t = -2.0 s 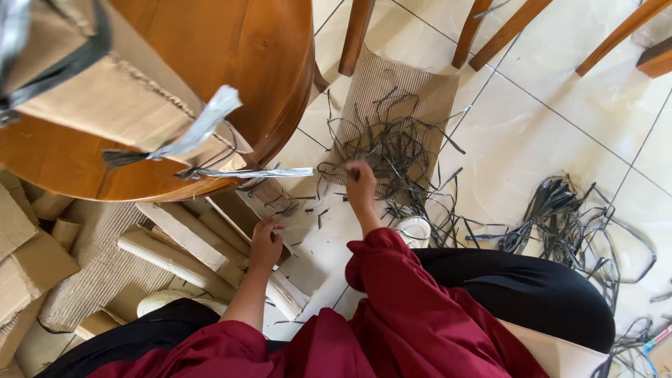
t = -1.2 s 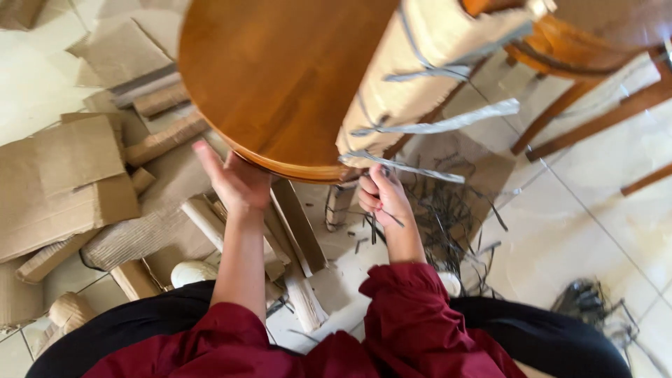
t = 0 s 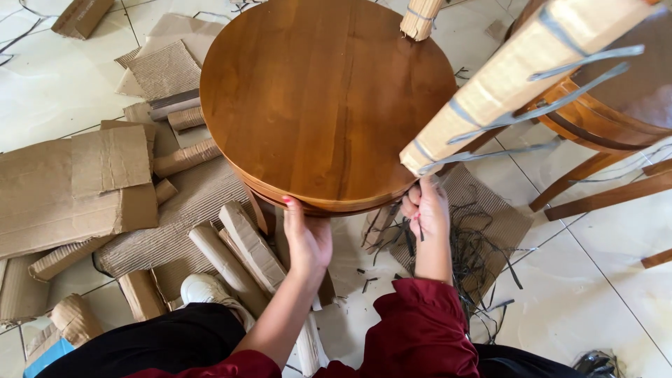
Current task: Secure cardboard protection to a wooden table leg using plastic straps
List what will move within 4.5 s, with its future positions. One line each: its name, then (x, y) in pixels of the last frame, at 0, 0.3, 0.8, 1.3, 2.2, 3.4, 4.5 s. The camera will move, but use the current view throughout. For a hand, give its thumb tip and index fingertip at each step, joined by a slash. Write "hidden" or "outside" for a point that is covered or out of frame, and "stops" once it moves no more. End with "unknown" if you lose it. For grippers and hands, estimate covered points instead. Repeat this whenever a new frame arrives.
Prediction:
round wooden chair: (328, 100) (335, 98) (332, 106) (324, 108) (322, 104) (333, 114) (334, 129)
curled cardboard sleeve: (324, 283) (324, 283) (324, 283) (324, 283) (324, 283) (324, 283) (389, 288)
small black snips: hidden hidden hidden (349, 234) hidden (397, 222) hidden
left hand: (280, 197)/(293, 181) (312, 205)/(319, 195) (324, 210)/(326, 203) (331, 236)/(328, 229) (314, 213)/(310, 194) (345, 221)/(329, 207) (323, 286)/(324, 253)
right hand: (431, 161)/(421, 194) (440, 154)/(438, 188) (442, 173)/(436, 183) (370, 216)/(357, 204) (411, 211)/(394, 191) (432, 199)/(390, 180) (398, 327)/(393, 317)

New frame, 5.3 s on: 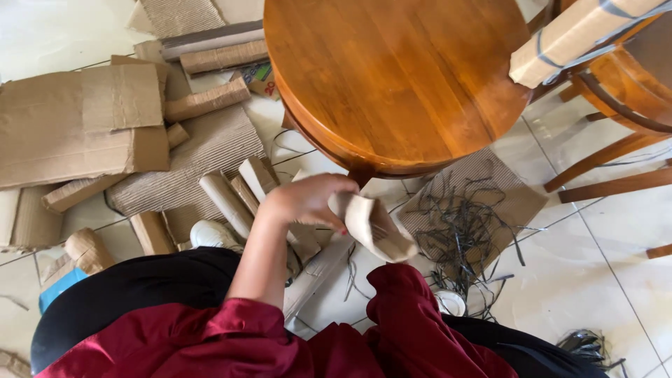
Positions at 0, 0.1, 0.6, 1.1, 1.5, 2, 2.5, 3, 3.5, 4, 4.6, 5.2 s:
curled cardboard sleeve: (373, 226) (363, 214) (364, 203) (353, 196) (355, 195) (359, 193) (357, 187) (359, 188) (345, 201) (366, 198) (347, 189) (347, 189)
dark plastic strap: hidden hidden hidden (412, 198) (407, 215) (386, 196) (372, 194) (349, 180) (358, 185) (368, 192) (352, 204) (350, 179)
left hand: (343, 235)/(360, 196) (337, 222)/(350, 190) (353, 201)/(343, 176) (355, 199)/(341, 181) (358, 201)/(343, 183) (356, 201)/(347, 185) (349, 197)/(366, 160) (351, 174)/(350, 169) (343, 185)/(348, 180) (354, 205)/(357, 209) (357, 206)/(362, 199) (352, 194)/(348, 183)
right hand: (356, 223)/(353, 222) (350, 219)/(346, 219) (376, 219)/(379, 218) (427, 199)/(427, 188) (425, 224)/(427, 226) (387, 203)/(386, 199) (345, 197)/(361, 175) (349, 195)/(366, 175) (352, 184)/(376, 170) (362, 200)/(378, 193) (359, 220)/(361, 230) (356, 207)/(357, 208)

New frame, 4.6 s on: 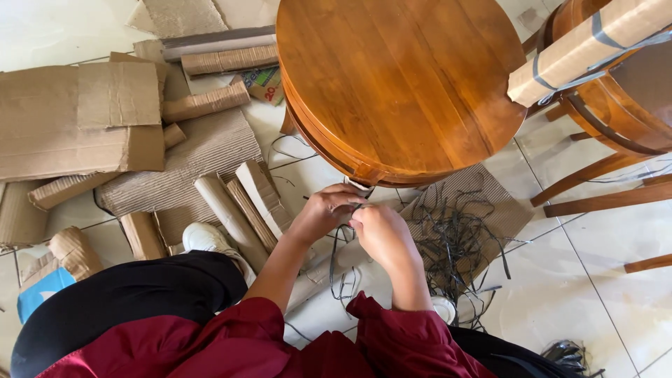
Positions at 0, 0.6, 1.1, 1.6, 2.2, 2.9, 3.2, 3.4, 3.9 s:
dark plastic strap: (352, 206) (350, 180) (352, 189) (355, 197) (345, 202) (362, 197) (368, 202) (368, 201) (362, 198)
left hand: (357, 207)/(362, 201) (352, 195)/(347, 185) (353, 185)/(346, 170) (360, 208)/(361, 205) (318, 189)/(323, 191) (334, 163)/(336, 161) (333, 166)/(338, 163) (324, 159)/(336, 157) (342, 182)/(347, 184)
right hand: (358, 222)/(359, 232) (355, 209)/(356, 210) (361, 208)/(360, 209) (362, 217)/(359, 211) (358, 221)/(359, 222) (372, 227)/(370, 229) (384, 221)/(386, 225) (381, 209)/(384, 215) (377, 206)/(378, 213)

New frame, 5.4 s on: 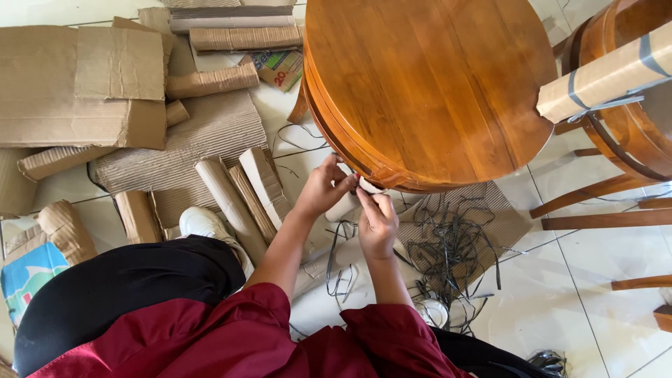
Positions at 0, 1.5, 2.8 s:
left hand: (354, 179)/(345, 167) (348, 193)/(332, 166) (350, 188)/(352, 181)
right hand: (368, 198)/(355, 191) (354, 195)/(351, 190) (362, 220)/(363, 216)

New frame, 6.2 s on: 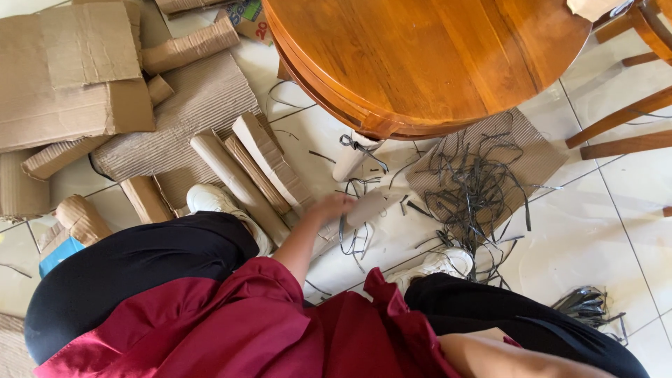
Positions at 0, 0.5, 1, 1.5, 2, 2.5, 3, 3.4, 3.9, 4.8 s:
dark plastic strap: (344, 210) (373, 194) (376, 171) (369, 174) (346, 180) (349, 179) (345, 183) (347, 177) (344, 183) (342, 175)
left hand: (355, 205)/(352, 201) (358, 200)/(362, 198) (332, 180)/(333, 177) (343, 144)/(345, 132) (330, 166)/(334, 167) (339, 180)/(337, 183) (348, 177)/(345, 175) (350, 175)/(351, 176) (346, 179)/(346, 178) (343, 186)/(343, 192)

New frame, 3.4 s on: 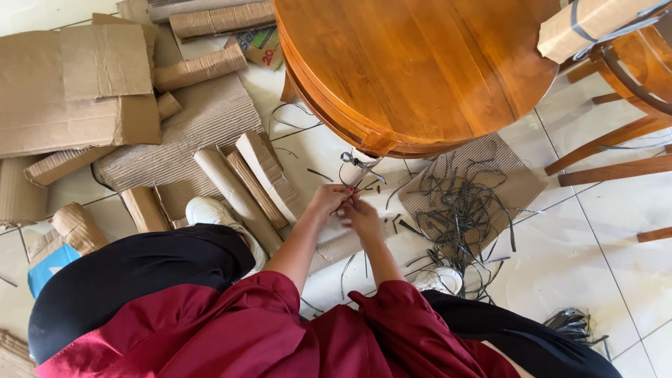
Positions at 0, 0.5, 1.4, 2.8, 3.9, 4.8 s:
left hand: (352, 191)/(352, 192) (348, 194)/(348, 194) (344, 202)/(344, 207) (333, 182)/(339, 186) (329, 177)/(334, 184) (348, 187)/(346, 192)
right hand: (344, 209)/(346, 205) (354, 199)/(356, 195) (352, 196)/(357, 199) (336, 200)/(347, 214) (353, 190)/(369, 202) (358, 191)/(370, 206)

